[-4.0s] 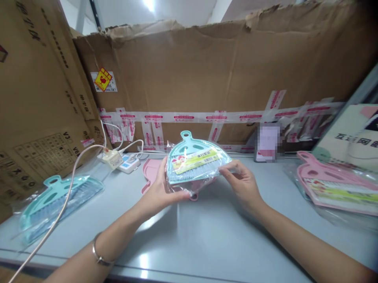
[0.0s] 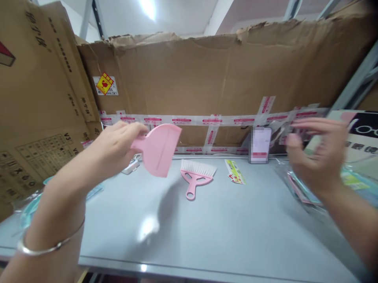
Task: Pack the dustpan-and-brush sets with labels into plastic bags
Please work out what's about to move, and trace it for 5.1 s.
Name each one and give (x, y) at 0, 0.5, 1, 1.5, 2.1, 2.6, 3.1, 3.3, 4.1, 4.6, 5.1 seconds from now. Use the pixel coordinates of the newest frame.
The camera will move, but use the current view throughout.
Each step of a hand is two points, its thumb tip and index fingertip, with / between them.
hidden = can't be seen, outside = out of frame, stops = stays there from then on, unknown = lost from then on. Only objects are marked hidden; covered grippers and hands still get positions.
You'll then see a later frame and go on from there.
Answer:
pink dustpan: (159, 149) (195, 153) (178, 171) (173, 165) (172, 173) (188, 183) (193, 189) (191, 190) (187, 179) (184, 171) (186, 172)
pink brush with white bristles: (197, 175) (197, 175) (197, 175) (200, 179) (196, 159) (189, 170) (192, 176) (191, 178) (187, 171) (184, 163) (186, 164)
left hand: (139, 145)/(147, 138) (182, 153)/(181, 115) (167, 159)/(167, 160) (162, 157)/(163, 153) (177, 165)/(181, 157) (184, 167)/(186, 161) (185, 169)/(188, 164) (185, 170)/(188, 166) (181, 170)/(179, 165) (176, 162)/(173, 159) (177, 163)/(174, 158)
right hand: (268, 136)/(272, 123) (210, 152)/(208, 151) (205, 175)/(198, 172) (210, 181)/(209, 183) (211, 156)/(208, 155) (199, 164)/(201, 159) (191, 156)/(193, 164) (190, 159)/(192, 166) (218, 157)/(220, 160) (226, 168)/(234, 166) (227, 169)/(230, 161)

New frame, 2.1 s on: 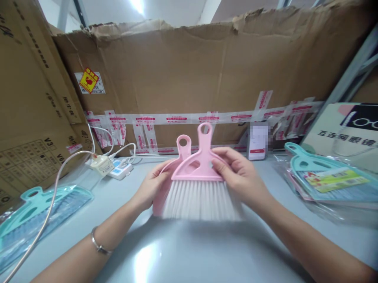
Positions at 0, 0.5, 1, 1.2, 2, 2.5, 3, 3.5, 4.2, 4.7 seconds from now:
pink dustpan: (168, 179) (186, 190) (192, 195) (190, 197) (185, 184) (182, 175) (184, 176) (179, 172) (179, 170) (185, 169)
pink brush with white bristles: (200, 176) (188, 185) (192, 190) (191, 190) (185, 179) (181, 171) (184, 172) (178, 168) (183, 169) (186, 167)
yellow-green label card: (235, 173) (235, 173) (235, 173) (235, 173) (235, 173) (235, 173) (236, 174) hidden (197, 186) (195, 180)
left hand: (173, 170)/(178, 160) (182, 172)/(183, 164) (183, 174)/(186, 167) (182, 174)/(186, 169) (178, 174)/(175, 168) (173, 166)/(169, 161) (174, 166)/(169, 160) (170, 164)/(165, 158) (181, 172)/(173, 161) (182, 171)/(173, 158)
right hand: (211, 159)/(208, 157) (197, 168)/(199, 162) (189, 159)/(191, 167) (188, 162)/(190, 168) (216, 157)/(218, 160) (224, 167)/(232, 165) (226, 168)/(228, 159) (239, 152)/(239, 151) (189, 163)/(197, 164) (190, 168)/(190, 166)

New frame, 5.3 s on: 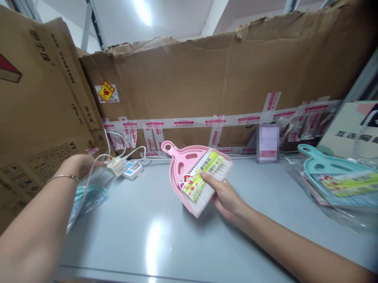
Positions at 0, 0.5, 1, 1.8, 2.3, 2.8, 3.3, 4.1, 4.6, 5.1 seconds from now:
pink dustpan: (196, 175) (205, 170) (206, 189) (209, 196) (210, 174) (210, 173) (199, 167) (194, 168) (190, 165) (198, 164)
pink brush with white bristles: (195, 168) (203, 163) (205, 184) (212, 191) (207, 170) (207, 169) (198, 164) (193, 165) (189, 161) (196, 161)
yellow-green label card: (201, 175) (214, 169) (216, 186) (210, 190) (214, 179) (213, 180) (203, 171) (197, 173) (191, 170) (201, 170)
clear plastic bag: hidden (120, 130) (175, 157) (197, 165) (202, 161) (208, 177) (201, 173) (196, 181) (200, 181) (200, 170)
right hand: (198, 172)/(199, 167) (208, 165)/(206, 160) (212, 181)/(207, 175) (206, 185)/(204, 175) (212, 176)/(214, 169) (208, 175)/(211, 167) (217, 175)/(218, 180) (210, 178)/(211, 173) (223, 183)/(216, 162) (224, 170)/(229, 180)

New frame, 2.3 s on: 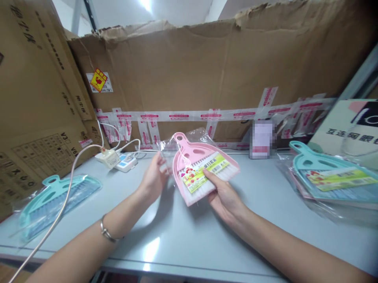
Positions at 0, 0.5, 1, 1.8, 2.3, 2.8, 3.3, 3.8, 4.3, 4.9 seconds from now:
pink dustpan: (201, 167) (199, 166) (188, 160) (183, 160) (178, 157) (188, 157) (186, 159) (191, 163) (173, 165) (161, 159)
pink brush with white bristles: (198, 163) (196, 162) (188, 157) (182, 157) (178, 154) (186, 154) (186, 156) (191, 162) (173, 163) (161, 155)
yellow-green label card: (204, 172) (202, 172) (192, 164) (187, 166) (180, 162) (191, 163) (189, 168) (193, 176) (185, 185) (231, 175)
clear plastic bag: (192, 153) (197, 170) (191, 166) (187, 174) (190, 174) (190, 163) (189, 164) (192, 169) (179, 173) (171, 161)
left hand: (161, 152)/(170, 154) (196, 184)/(193, 172) (183, 173)/(185, 169) (179, 182)/(182, 173) (173, 176)/(170, 179) (171, 187)/(165, 153) (171, 170)/(162, 160) (178, 173)/(180, 171) (166, 163)/(165, 159) (144, 154)/(147, 149)
right hand: (202, 169)/(205, 162) (198, 168)/(202, 161) (207, 168)/(207, 173) (200, 171)/(201, 167) (212, 175)/(206, 156) (213, 163)/(218, 173) (207, 173)/(215, 152) (215, 177)/(211, 166) (195, 178)/(194, 176) (223, 169)/(232, 157)

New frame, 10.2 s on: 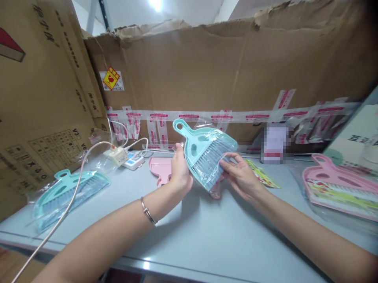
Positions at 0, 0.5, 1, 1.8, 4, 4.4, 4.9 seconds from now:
teal dustpan: (207, 154) (207, 169) (199, 168) (193, 155) (154, 161) stops
teal brush: (206, 153) (206, 166) (201, 166) (193, 154) (213, 171) stops
clear plastic bag: (210, 156) (89, 124) (93, 150) stops
pink dustpan: (343, 186) (343, 186) (343, 186) (343, 186) (278, 154) (190, 155) (193, 160)
pink brush with white bristles: (344, 186) (344, 186) (344, 186) (344, 186) (279, 152) (188, 152) (193, 156)
yellow-green label card: (344, 197) (344, 197) (344, 197) (344, 197) (285, 165) (194, 162) (202, 167)
clear plastic bag: (341, 204) (341, 204) (341, 204) (341, 204) (278, 171) (196, 162) (198, 161)
left hand: (180, 142)/(195, 144) (67, 120)/(62, 121) (176, 155)/(177, 134) (182, 165)/(172, 143) (175, 151)/(177, 150) (176, 149)/(176, 156) unknown
right hand: (221, 160)/(226, 157) (225, 166)/(229, 160) (215, 166)/(219, 160) (196, 154)/(194, 152) (309, 146)/(321, 153) (222, 152)/(230, 157) (206, 166)/(207, 161)

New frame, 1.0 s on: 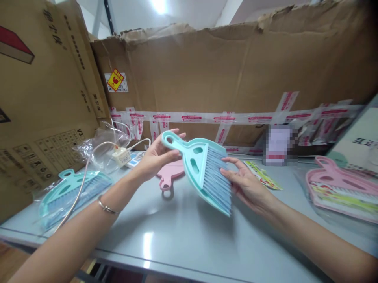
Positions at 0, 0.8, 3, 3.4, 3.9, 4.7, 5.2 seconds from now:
teal dustpan: (204, 169) (201, 155) (158, 162) stops
teal brush: (205, 167) (200, 155) (217, 172) stops
pink dustpan: (345, 188) (345, 188) (282, 156) (193, 156) (197, 161) (206, 162) (208, 162)
pink brush with white bristles: (346, 188) (346, 188) (282, 154) (192, 153) (197, 157) (206, 159) (207, 161)
yellow-green label card: (346, 199) (346, 199) (288, 167) (198, 163) (206, 168) (218, 162) (234, 164)
clear plastic bag: (344, 207) (344, 207) (282, 173) (200, 163) (203, 162) (110, 137) (110, 137)
left hand: (180, 156)/(181, 135) (187, 166)/(178, 144) (179, 152)/(180, 151) (179, 150)/(179, 157) unknown
right hand: (219, 168)/(222, 161) (201, 155)/(198, 153) (313, 148)/(324, 155) (226, 154)/(233, 158) (210, 167)/(210, 162) (220, 161)/(218, 158) (232, 163)/(228, 162)

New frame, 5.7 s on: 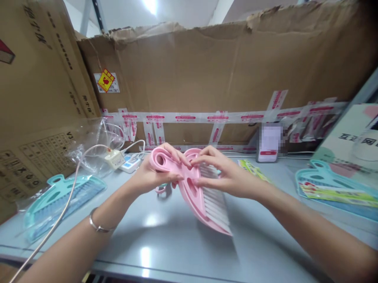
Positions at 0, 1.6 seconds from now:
pink dustpan: (198, 190) (169, 165)
pink brush with white bristles: (200, 189) (207, 167)
left hand: (183, 177)/(177, 162) (161, 152)/(162, 156)

